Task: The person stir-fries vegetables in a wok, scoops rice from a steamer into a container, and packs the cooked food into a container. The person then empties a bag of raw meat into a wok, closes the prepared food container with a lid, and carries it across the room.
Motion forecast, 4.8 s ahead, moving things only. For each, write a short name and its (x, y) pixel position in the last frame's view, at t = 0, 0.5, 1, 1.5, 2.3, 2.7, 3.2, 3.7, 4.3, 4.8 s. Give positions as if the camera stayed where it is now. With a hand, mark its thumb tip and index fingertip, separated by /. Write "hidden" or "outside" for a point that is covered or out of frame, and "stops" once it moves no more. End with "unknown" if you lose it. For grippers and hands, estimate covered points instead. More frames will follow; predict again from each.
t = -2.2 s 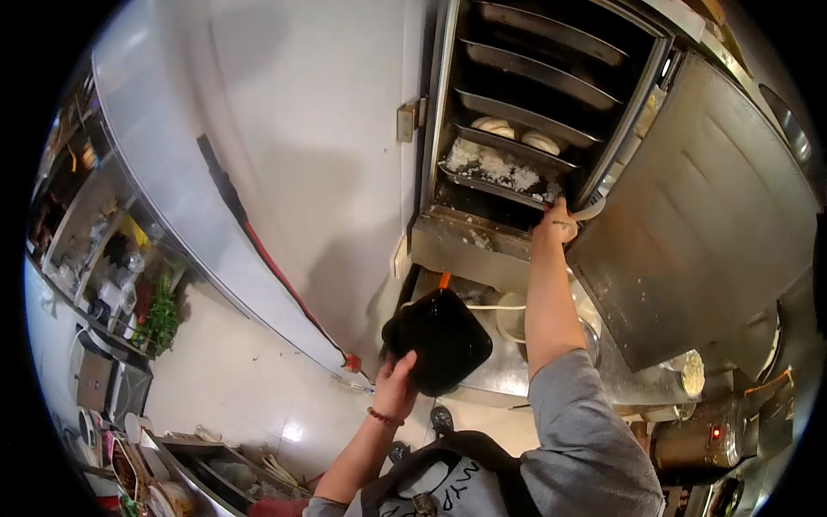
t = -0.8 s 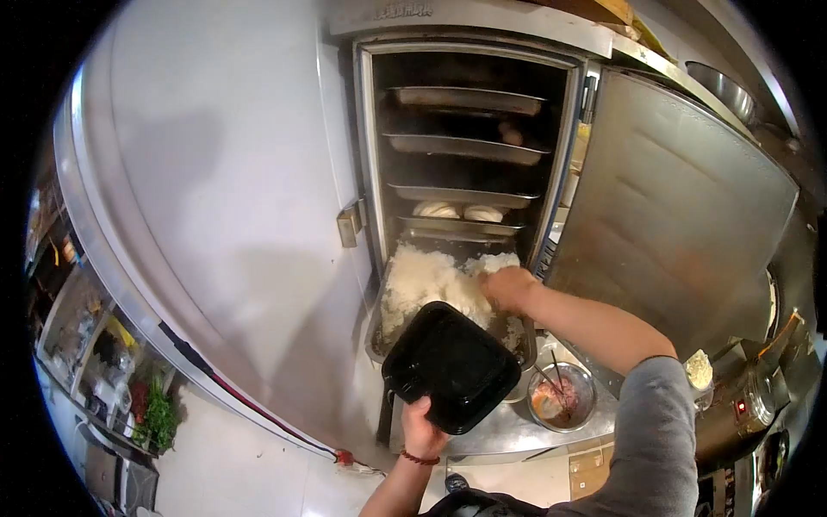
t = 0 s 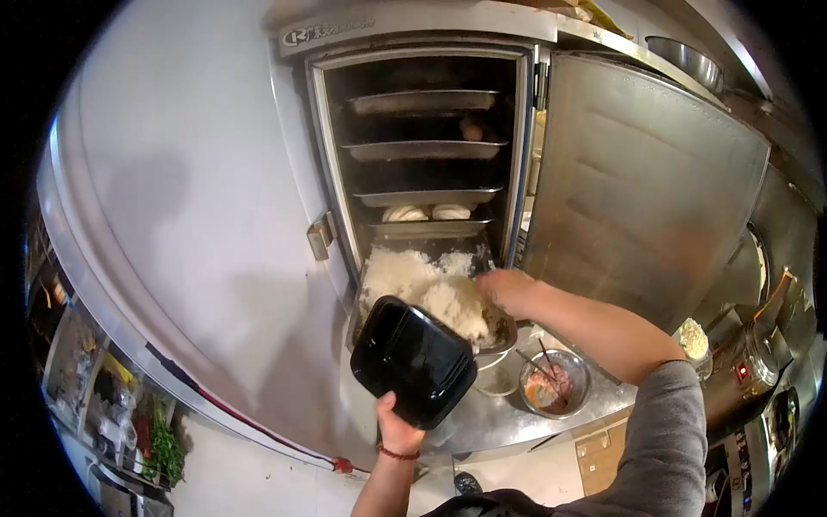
black square takeout container: (412, 362) (403, 318) (435, 357) (434, 340) (448, 338) (433, 341) (420, 339) (422, 345) (401, 349) (388, 348)
white rice paddle: (468, 287) (466, 272) (468, 262) (472, 286) (468, 290) (456, 282) (435, 281) (475, 289) (408, 331) (403, 282)
left hand: (390, 394)/(405, 364) (393, 356)/(395, 333) (425, 381)/(420, 377) (428, 352)/(422, 350) (435, 343)/(432, 341) (423, 352)/(419, 344) (410, 352)/(407, 344) (411, 360)/(404, 349) (393, 360)/(392, 354) (379, 369)/(376, 364)
right hand: (492, 294)/(485, 284) (496, 276)/(483, 270) (506, 280)/(500, 275) (484, 290)/(489, 290) (483, 283)/(489, 285) (477, 287)/(485, 283) (447, 289)/(458, 291) (494, 282)/(503, 281) (448, 322)/(441, 308) (409, 286)/(423, 288)

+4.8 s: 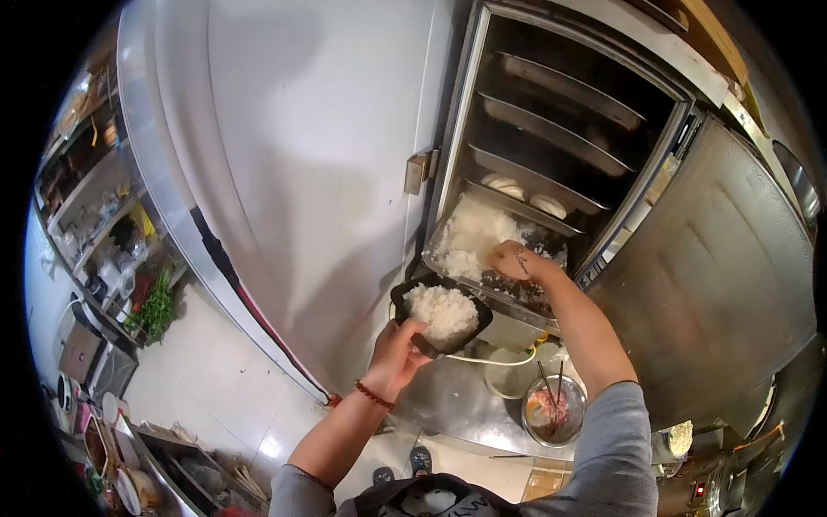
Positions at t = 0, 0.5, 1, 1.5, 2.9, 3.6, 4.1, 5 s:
black square takeout container: (441, 313) (437, 325) (441, 327) (447, 324) (452, 318) (377, 444) (378, 437) (571, 467)
white rice paddle: (481, 253) (455, 313) (502, 253) (481, 263) (620, 308) (742, 472) (459, 180) hidden
steel steamer door: (711, 284) (711, 284) (711, 284) (711, 284) (711, 284) (624, 291) (495, 241) (472, 239)
left hand: (423, 330)/(420, 323) (423, 338)/(424, 331) (417, 345)/(417, 336) (426, 345)/(422, 330) (426, 345)/(434, 327) (345, 467)/(360, 444) (360, 458)/(358, 437) (554, 477)/(559, 465)
right hand: (485, 260)/(496, 268) (491, 326)/(490, 317) (525, 260)/(526, 262) (500, 277)/(512, 292) (651, 343)/(654, 323) (694, 379)/(720, 319) (496, 157)/(511, 148) (593, 481)/(598, 472)

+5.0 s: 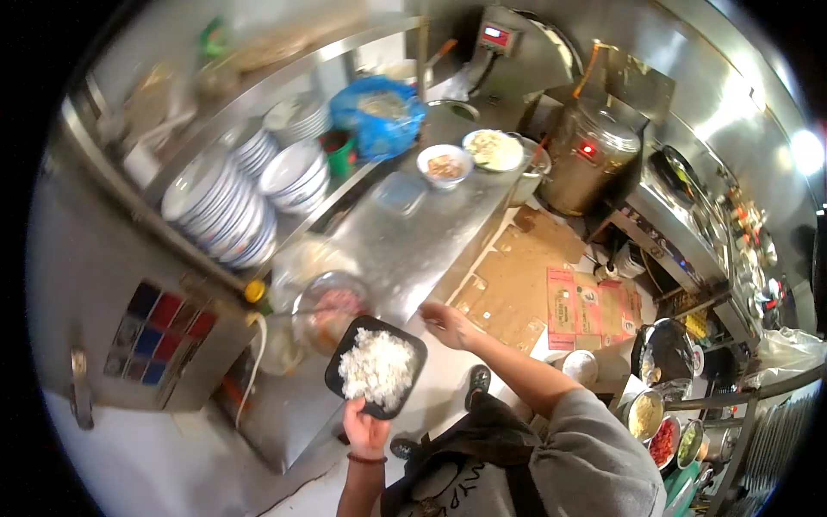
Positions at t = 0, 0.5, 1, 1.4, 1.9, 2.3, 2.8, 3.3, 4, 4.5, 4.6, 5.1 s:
black square takeout container: (376, 367) (401, 264) hidden hidden hidden hidden hidden hidden hidden hidden hidden hidden
wok with wooden handle: (677, 174) (677, 174) (677, 174) (677, 174) (677, 174) (677, 174) (674, 176) (673, 178) (667, 181) (656, 173) stops
long steel ladle with wooden grip: hidden hidden (695, 187) (695, 187) (695, 187) (693, 184) (698, 195) (711, 196) (697, 188) (699, 194) stops
left hand: (368, 402)/(369, 377) (412, 278)/(407, 274) (570, 175)/(567, 178) (568, 172)/(563, 170) (566, 173)/(564, 173) (592, 196)/(591, 193) (687, 192)/(687, 194) (693, 185)/(691, 185) (689, 184)/(686, 183) (684, 180)/(680, 179) (703, 182)/(698, 179) (762, 288)/(763, 287)
right hand: (434, 326)/(428, 311) (578, 253)/(575, 251) (622, 247)/(620, 248) (655, 300)/(654, 305) (681, 227)/(680, 228) (711, 208)/(712, 205) (714, 213)/(713, 209) (731, 209)/(727, 211) (712, 199)/(709, 199) (712, 212)/(715, 208) (722, 225)/(725, 221) (748, 334)/(749, 334)

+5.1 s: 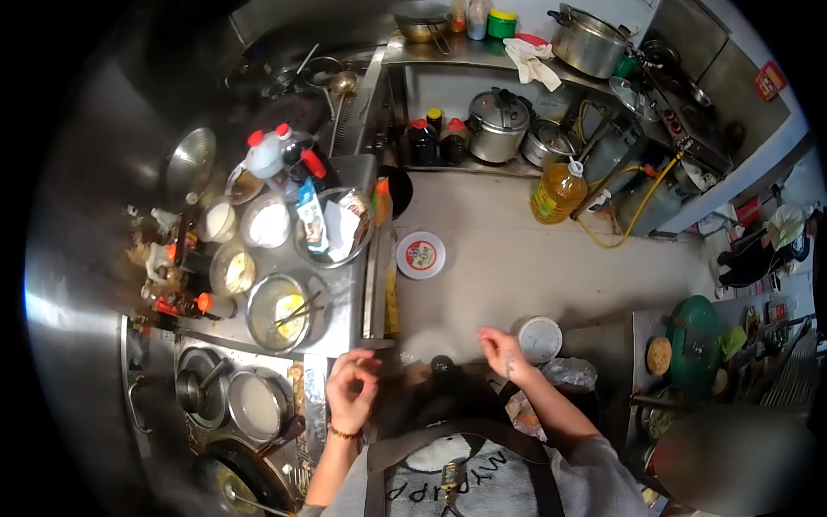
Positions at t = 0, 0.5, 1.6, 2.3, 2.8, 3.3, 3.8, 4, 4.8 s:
black wok with loop handles: (395, 191) (395, 191) (395, 191) (395, 191) (391, 197) (410, 174) (420, 92) (367, 79) (298, 92)
left hand: (373, 379)/(371, 382) (467, 224)/(464, 227) (472, 154)/(474, 166) (417, 192)/(418, 192) (396, 225)/(395, 228) (430, 197)/(431, 201) (433, 134)/(430, 134) (390, 113)/(384, 112) (328, 90)/(327, 89)
right hand: (483, 342)/(478, 331) (495, 277)/(490, 269) (527, 167)/(526, 169) (486, 193)/(479, 185) (481, 185)/(477, 180) (482, 177)/(479, 174) (527, 177)/(529, 179) (493, 170)/(496, 166) (396, 100)/(393, 104)

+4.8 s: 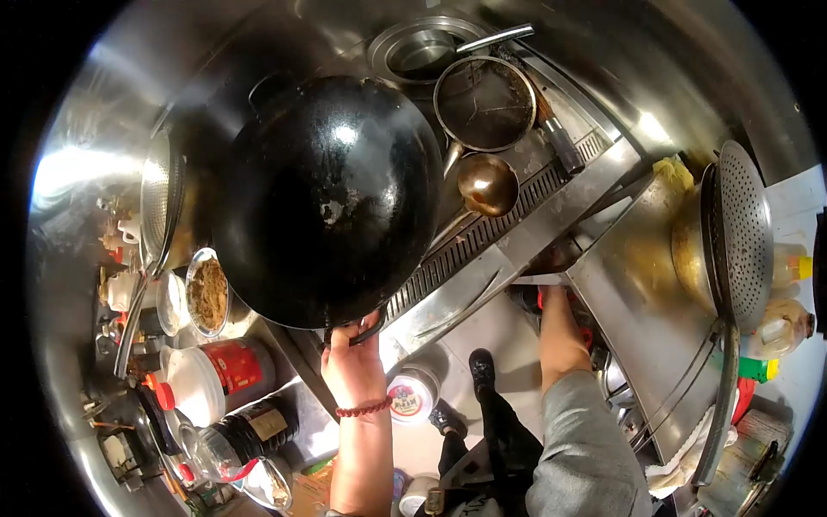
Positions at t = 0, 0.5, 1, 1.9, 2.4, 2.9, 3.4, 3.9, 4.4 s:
black wok with loop handles: (327, 203) (322, 202) (325, 199) (314, 175) (327, 169) stops
steel water scoop: (424, 54) (424, 54) (424, 54) (424, 54) (422, 47) (434, 33) (426, 31) outside (326, 88)
left hand: (347, 325)/(351, 319) (349, 330)/(353, 325) (347, 331)/(350, 329) (322, 273)/(328, 278) (272, 172)/(276, 173) outside outside (311, 297)/(282, 265) (370, 489)/(348, 475)
right hand: (558, 246)/(550, 244) (494, 299)/(486, 305) (473, 315)/(465, 311) (523, 234)/(512, 223) (505, 33)/(503, 15) (497, 32)/(501, 34) (475, 36)/(480, 36) (534, 33)/(520, 40) (473, 189)/(473, 180)

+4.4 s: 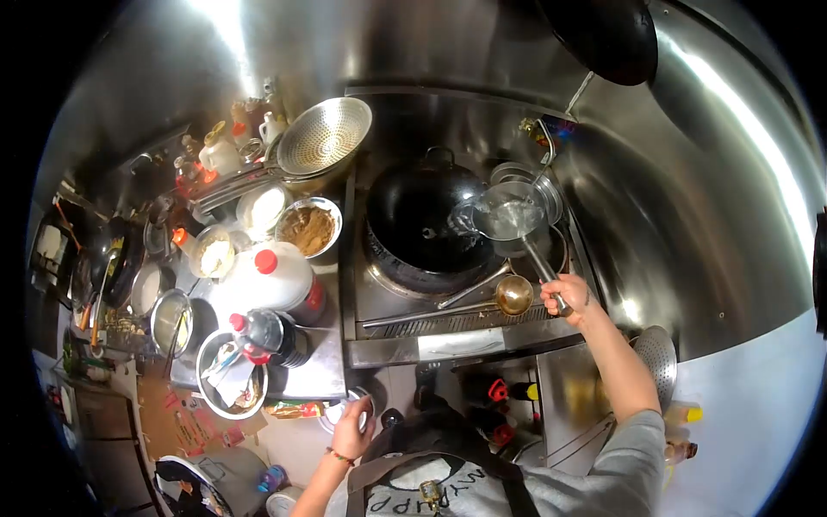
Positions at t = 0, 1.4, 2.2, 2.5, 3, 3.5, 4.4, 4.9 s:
long steel ladle with wooden grip: hidden (103, 292) (103, 292) (103, 292) (108, 293) (116, 276) (117, 274) (91, 276)
steel water scoop: (509, 212) (519, 191) hidden hidden hidden hidden hidden hidden
left hand: (372, 419)/(368, 400) (386, 476)/(369, 472) (232, 515)/(231, 513) (188, 478)/(192, 480) (149, 454)/(151, 453) (123, 365)/(125, 365) (145, 366)/(144, 363) (145, 363)/(144, 360)
right hand: (545, 285)/(544, 283) (570, 211)/(573, 207) (90, 421)/(72, 402) (86, 394)/(80, 379) (96, 338)/(99, 329) (106, 310)/(107, 296) (109, 319)/(113, 318) (81, 319)/(82, 320)

